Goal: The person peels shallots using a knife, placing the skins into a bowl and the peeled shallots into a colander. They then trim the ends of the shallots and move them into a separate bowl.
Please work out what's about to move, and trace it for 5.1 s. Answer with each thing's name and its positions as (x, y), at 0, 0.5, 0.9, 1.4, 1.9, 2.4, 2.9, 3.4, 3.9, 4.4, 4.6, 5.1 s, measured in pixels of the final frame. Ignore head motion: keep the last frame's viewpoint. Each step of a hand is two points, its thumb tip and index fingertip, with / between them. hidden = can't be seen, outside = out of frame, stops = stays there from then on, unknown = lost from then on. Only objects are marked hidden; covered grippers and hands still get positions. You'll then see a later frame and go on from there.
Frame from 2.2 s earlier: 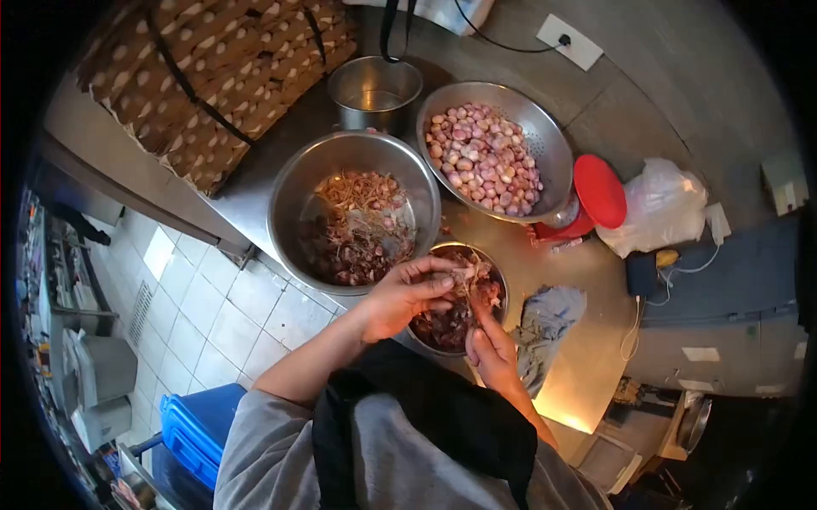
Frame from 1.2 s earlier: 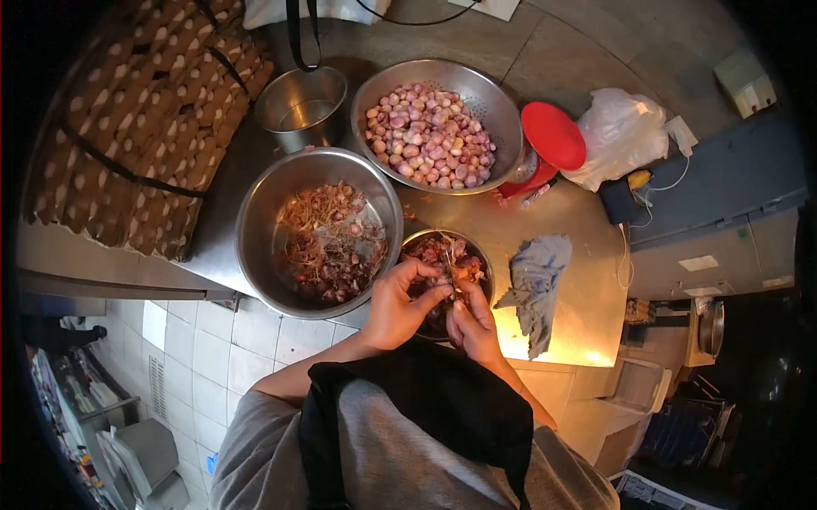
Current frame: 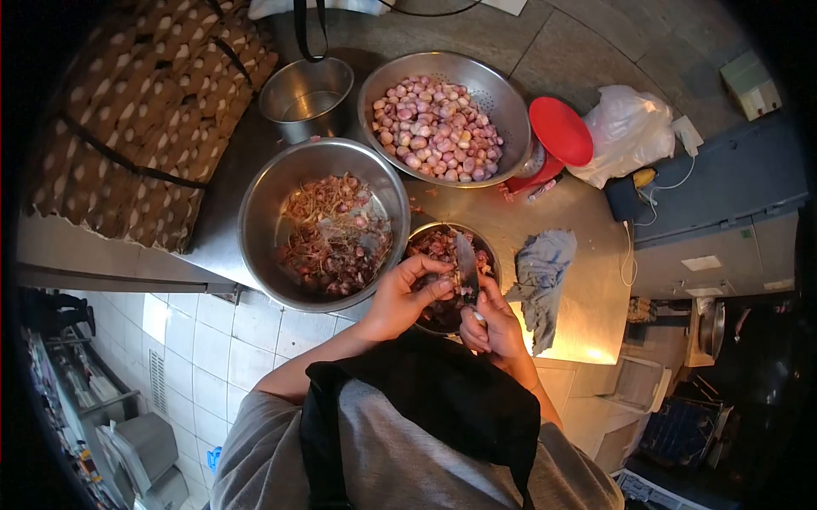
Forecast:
small kitchen knife: (467, 272) (471, 270) (475, 268) (479, 272) (476, 267) (475, 266) (462, 275) (468, 276) (482, 254) (470, 273) (461, 266) (481, 267)
small purple shallot: hidden hidden hidden hidden hidden (355, 186) (455, 262) (460, 278) (465, 268) (460, 268) stops
left hand: (446, 285)/(449, 272) (443, 278)/(448, 268) (443, 276)/(450, 266) (448, 284)/(453, 265) (351, 181)/(357, 174) (360, 193)/(363, 182) (446, 265)/(451, 255) (456, 284)/(453, 276) (458, 276)/(465, 258) (456, 271)/(456, 262) (457, 282)/(452, 270) (448, 271)/(454, 258)
right hand: (486, 294)/(469, 277) (489, 290)/(466, 282) (494, 286)/(471, 284) (489, 290)/(477, 275) (481, 294)/(477, 269) (480, 292)/(477, 267) (467, 306)/(467, 270) (472, 295)/(470, 271) (487, 282)/(482, 266) (477, 302)/(474, 270) (471, 301)/(476, 268) (484, 296)/(482, 263)

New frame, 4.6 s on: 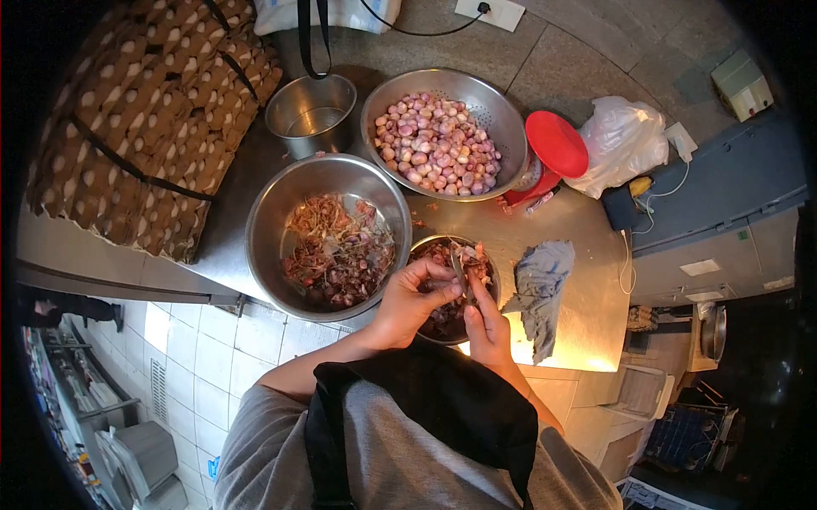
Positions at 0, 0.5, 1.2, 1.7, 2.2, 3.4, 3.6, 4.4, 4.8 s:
small kitchen knife: (461, 275) (479, 276) (469, 278) (459, 281) (459, 291) (460, 289) (457, 289) (467, 285) (472, 281)

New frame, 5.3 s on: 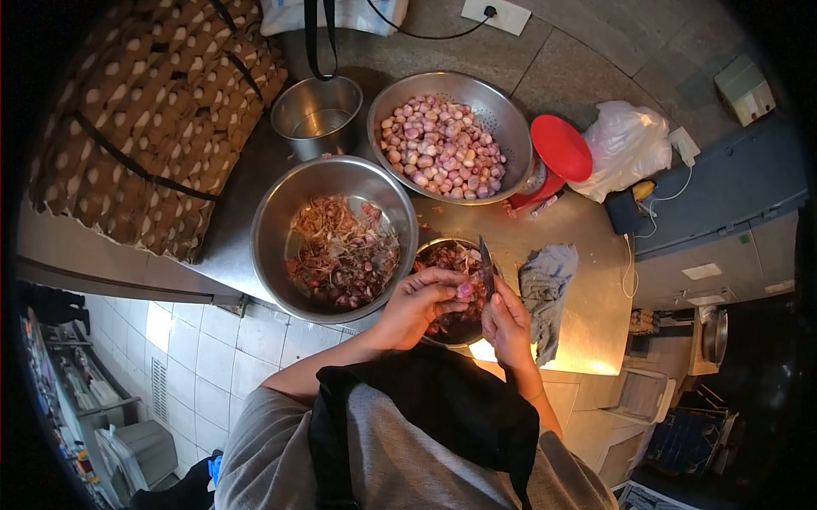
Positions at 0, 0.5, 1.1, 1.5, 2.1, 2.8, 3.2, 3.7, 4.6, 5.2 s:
small kitchen knife: (488, 273) (498, 274) (473, 281) (473, 283) (480, 284) (496, 274) (491, 280) (480, 277) stops
small purple shallot: (465, 291) (462, 284) (464, 285) (462, 287) (465, 287) (465, 282) (449, 245) hidden hidden hidden
clump of dry shallot skins and stems: (324, 218) (324, 218) (324, 218) (324, 218) (324, 218) (324, 218) (324, 218) (330, 223) (339, 229) (344, 231)
left hand: (451, 290)/(459, 278) (457, 290)/(458, 272) (461, 294)/(454, 275) (461, 295)/(454, 278) (460, 292)/(460, 275) (458, 287)/(457, 268) (447, 245)/(449, 239) (378, 220)/(383, 207) (349, 236)/(354, 229) (367, 230)/(369, 218)
right hand: (495, 297)/(488, 272) (502, 299)/(500, 271) (480, 315)/(472, 286) (482, 313)/(473, 287) (495, 307)/(475, 287) (506, 298)/(494, 274) (495, 302)/(491, 278) (487, 299)/(478, 279) stops

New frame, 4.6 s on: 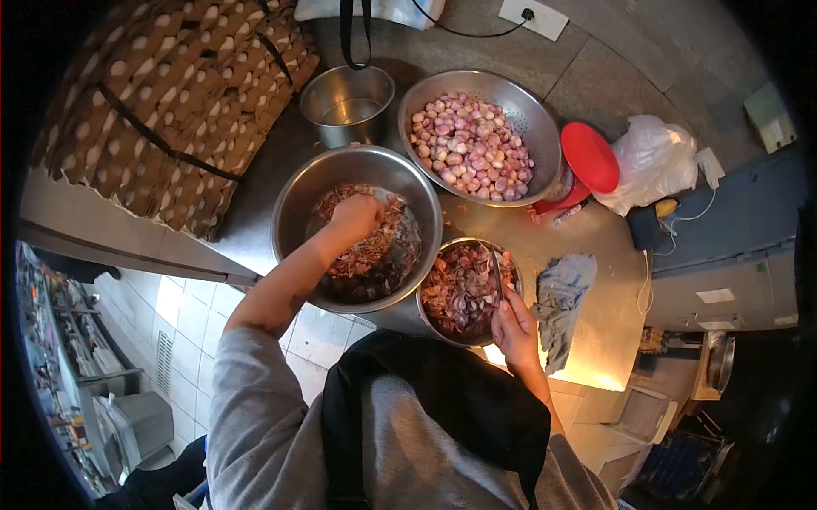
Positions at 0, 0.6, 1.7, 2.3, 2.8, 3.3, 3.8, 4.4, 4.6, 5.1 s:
small kitchen knife: (498, 280) (500, 281) (497, 277) (499, 277) (503, 286) (530, 277) (515, 281) (540, 276) (519, 278) (498, 297)
clump of dry shallot skins and stems: (363, 219) (368, 221) (364, 212) (384, 217) (477, 276) (489, 283) (495, 285) (501, 264) stops
pink shallot: hidden hidden hidden hidden hidden (466, 286) (485, 304) (516, 301) (503, 301) (488, 278)
left hand: (372, 227)/(377, 220) (391, 222)/(394, 211) (362, 203)/(374, 192) (385, 208)/(395, 195) (489, 282)/(496, 258) (485, 296)/(492, 278) (485, 311)/(481, 302) (482, 312)/(493, 286) (500, 302)/(508, 284) (485, 282)/(486, 265)
right hand: (503, 302)/(495, 284) (503, 304)/(496, 284) (501, 303)/(495, 283) (505, 301)/(497, 282) (511, 314)/(507, 279) (537, 302)/(517, 283) (503, 306)/(501, 290) (524, 298)/(519, 289) (507, 303)/(502, 289) (501, 325)/(502, 293)

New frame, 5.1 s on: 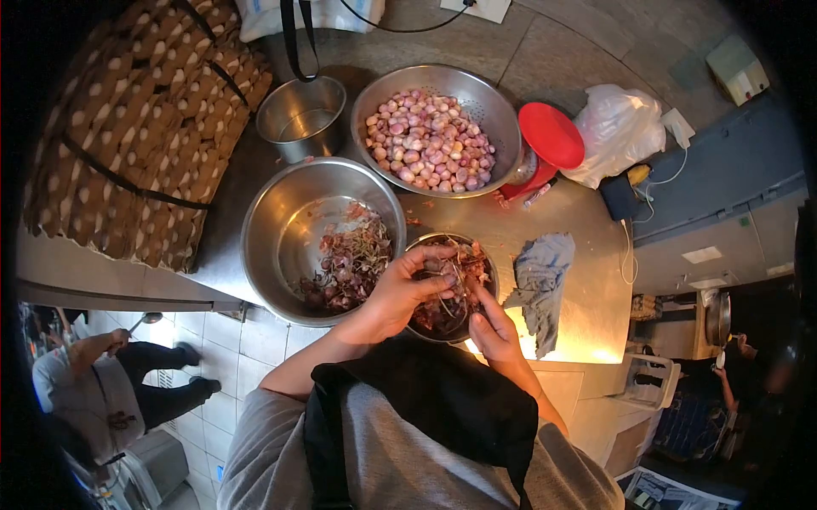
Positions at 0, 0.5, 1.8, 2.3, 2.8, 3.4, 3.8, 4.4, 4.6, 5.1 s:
small kitchen knife: (468, 289) (478, 289) (468, 289) (482, 275) (469, 280) (487, 266) (462, 281) (480, 276) (480, 276) (464, 277)
pink shallot: (453, 272) (470, 302) (462, 286) (469, 287) (465, 289) (464, 280) (457, 275) stops
left hand: (451, 277)/(450, 260) (470, 305)/(473, 291) (457, 287)/(456, 279) (461, 289)/(464, 274) (464, 296)/(459, 268) (457, 286)/(463, 270) (458, 287)/(444, 255) (456, 285)/(448, 257) (455, 277)/(453, 257) (453, 283)/(441, 259)
right hand: (476, 318)/(472, 285) (485, 302)/(483, 269) (477, 315)/(478, 284) (492, 300)/(482, 287) (483, 302)/(477, 290) (495, 293)/(489, 264) (470, 306)/(473, 274) (484, 299)/(477, 275) (485, 300)/(479, 275) (472, 304)/(474, 275)

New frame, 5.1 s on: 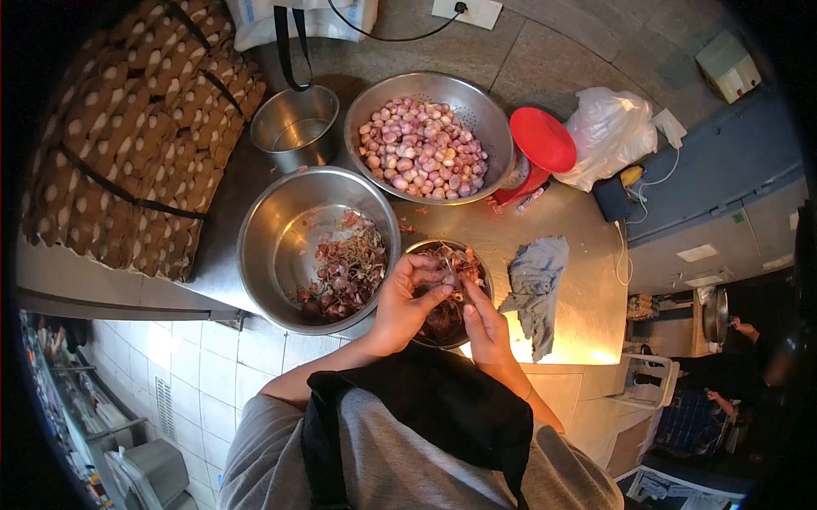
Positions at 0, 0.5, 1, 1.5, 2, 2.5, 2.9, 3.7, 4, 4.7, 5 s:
small kitchen knife: (458, 283) (477, 278) (465, 281) (461, 283) (458, 289) (467, 281) (472, 279) (454, 285) (480, 270) (469, 286) (465, 283)
pink shallot: (448, 280) (448, 274) (452, 276) (447, 280) (450, 282) (454, 279) (452, 275) (451, 285) (461, 298) (459, 283) (460, 288)
left hand: (447, 289)/(435, 266) (440, 279)/(436, 265) (446, 284)/(439, 266) (448, 282)/(447, 269) (451, 293)/(447, 274) (448, 286)/(447, 271) (442, 278)/(449, 269) (442, 283)/(448, 280) (450, 294)/(458, 289) (449, 285)/(456, 273) (448, 286)/(451, 272)
right hand: (466, 309)/(468, 281) (481, 297)/(480, 268) (472, 306)/(472, 275) (472, 308)/(459, 282) (467, 316)/(464, 283) (477, 308)/(466, 281) (480, 307)/(471, 280) (467, 310)/(472, 281) (490, 296)/(486, 268) (479, 305)/(474, 276) (475, 310)/(469, 282)

